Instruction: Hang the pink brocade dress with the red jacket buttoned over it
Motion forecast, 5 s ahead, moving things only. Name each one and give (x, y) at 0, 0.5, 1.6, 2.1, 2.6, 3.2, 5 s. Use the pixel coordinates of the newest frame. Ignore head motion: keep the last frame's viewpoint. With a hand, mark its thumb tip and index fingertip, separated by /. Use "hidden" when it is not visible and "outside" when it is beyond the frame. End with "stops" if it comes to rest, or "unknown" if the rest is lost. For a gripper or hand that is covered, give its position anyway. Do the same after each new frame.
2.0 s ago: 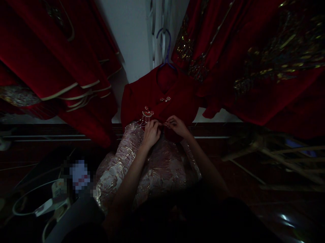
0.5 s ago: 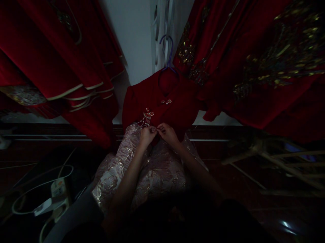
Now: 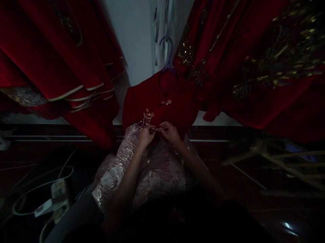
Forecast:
red jacket: (159, 109) (160, 107) (160, 108) (160, 108) (162, 108) (163, 109) (163, 91)
pink brocade dress: (155, 168) (155, 168) (155, 168) (155, 168) (155, 168) (155, 168) (157, 157)
left hand: (154, 132)/(156, 128) (157, 133)/(157, 130) (159, 128)/(157, 127) (151, 113)/(153, 114) (161, 109)/(161, 110) (169, 102)/(168, 102) unknown
right hand: (162, 128)/(161, 126) (163, 128)/(164, 125) (162, 132)/(163, 129) (167, 135)/(167, 132) (173, 139)/(171, 135) (180, 139)/(176, 134) (193, 87)/(195, 86)

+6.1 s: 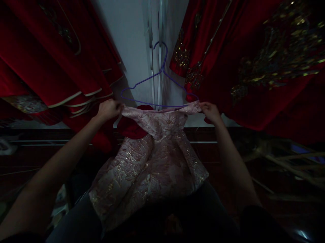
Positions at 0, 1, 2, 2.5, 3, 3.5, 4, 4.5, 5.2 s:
red jacket: (133, 126) (157, 119) (132, 127) (132, 127) (132, 127) (132, 127) (133, 128) (131, 126) (145, 111)
left hand: (125, 106)/(123, 106) (152, 118)/(154, 118) (160, 118)/(161, 119) (133, 99)/(132, 102) (119, 98)/(121, 101) (133, 88)/(132, 92) (133, 115)/(134, 107) (132, 105)/(134, 107) (158, 80)/(154, 86)
right hand: (199, 103)/(198, 105) (208, 110)/(205, 112) (196, 91)/(193, 93) (191, 87)/(189, 88) (191, 87)/(189, 88) (190, 87)/(188, 88) (190, 87)/(189, 88) (190, 85)/(188, 87) (188, 83)/(188, 90)

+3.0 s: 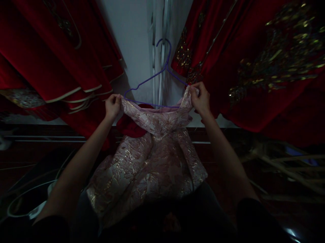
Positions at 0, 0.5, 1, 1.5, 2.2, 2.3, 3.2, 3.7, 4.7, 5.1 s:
red jacket: (132, 126) (132, 126) (133, 127) (130, 125) (147, 109) (144, 108) (138, 109) (147, 94) (154, 96) (158, 94)
left hand: (119, 96)/(121, 99) (134, 86)/(133, 90) (133, 114)/(134, 106) (132, 104)/(133, 105) (160, 79)/(156, 85) (158, 81)/(154, 85) (148, 98)/(143, 104) (136, 108)/(128, 113) (143, 91)/(140, 95) (146, 94)/(145, 96)
right hand: (192, 87)/(190, 88) (191, 88)/(189, 89) (191, 87)/(190, 89) (191, 85)/(189, 87) (189, 83)/(189, 90) (186, 81)/(188, 90) (158, 105)/(163, 106) (181, 80)/(182, 77) (178, 90)/(183, 87) (207, 89)/(209, 86)

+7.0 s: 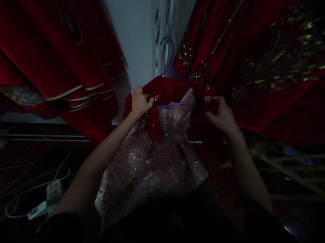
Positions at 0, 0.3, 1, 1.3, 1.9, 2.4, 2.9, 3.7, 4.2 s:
red jacket: (162, 99) (162, 99) (161, 98) (162, 98) (160, 105) (160, 105) (162, 106) (161, 108) (162, 109)
left hand: (152, 98)/(151, 99) (152, 98)/(151, 99) (152, 98)/(150, 100) (156, 100)/(150, 100) (163, 113)/(166, 108) (162, 116)/(158, 118) (160, 112)/(158, 109) (161, 112)/(162, 108) (165, 109)/(164, 109)
right hand: (208, 112)/(211, 99) (194, 119)/(194, 102) (192, 98)/(195, 91) (187, 99)/(195, 92) (176, 108)/(175, 104) (167, 110)/(169, 105) (164, 110)/(163, 102) (166, 107)/(166, 103) (167, 107)/(166, 104)

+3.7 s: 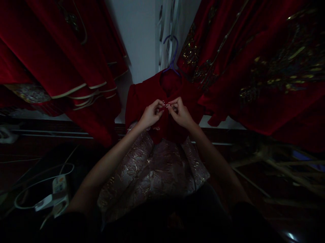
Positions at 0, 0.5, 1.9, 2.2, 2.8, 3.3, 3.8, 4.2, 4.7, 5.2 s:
left hand: (163, 111)/(164, 107) (168, 108)/(166, 108) (170, 109)/(169, 110) (170, 111)/(171, 110) (163, 113)/(169, 107) (153, 117)/(151, 113) (153, 117)/(151, 113) (153, 116)/(152, 112) (153, 115)/(153, 111) (153, 119)/(151, 115)
right hand: (168, 107)/(169, 103) (169, 107)/(169, 104) (170, 107)/(171, 100) (170, 106)/(171, 99) (177, 123)/(183, 110) (182, 126)/(185, 121) (160, 117)/(158, 114) (158, 114)/(155, 111) (157, 113)/(154, 111) (163, 116)/(160, 114)

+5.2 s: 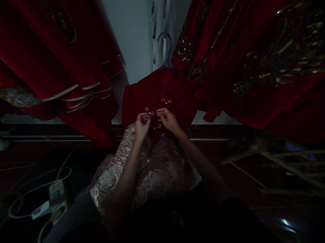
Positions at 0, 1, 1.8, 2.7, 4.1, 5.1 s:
left hand: (150, 118)/(148, 114) (154, 132)/(155, 131) (155, 131)/(156, 131) (154, 130)/(154, 128) (158, 131)/(155, 131) (153, 113)/(152, 115)
right hand: (160, 115)/(157, 113) (161, 131)/(161, 127) (159, 128)/(161, 128) (168, 122)/(167, 120) (159, 130)/(160, 129) (166, 134)/(165, 131)

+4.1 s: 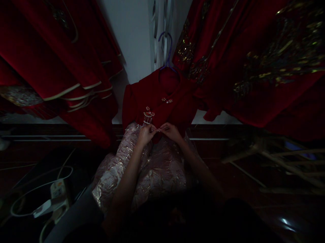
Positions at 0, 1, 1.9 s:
left hand: (159, 130)/(156, 130) (154, 112)/(152, 114) (169, 103)/(170, 100)
right hand: (160, 129)/(161, 128) (167, 133)/(166, 131) (171, 136)/(171, 133)

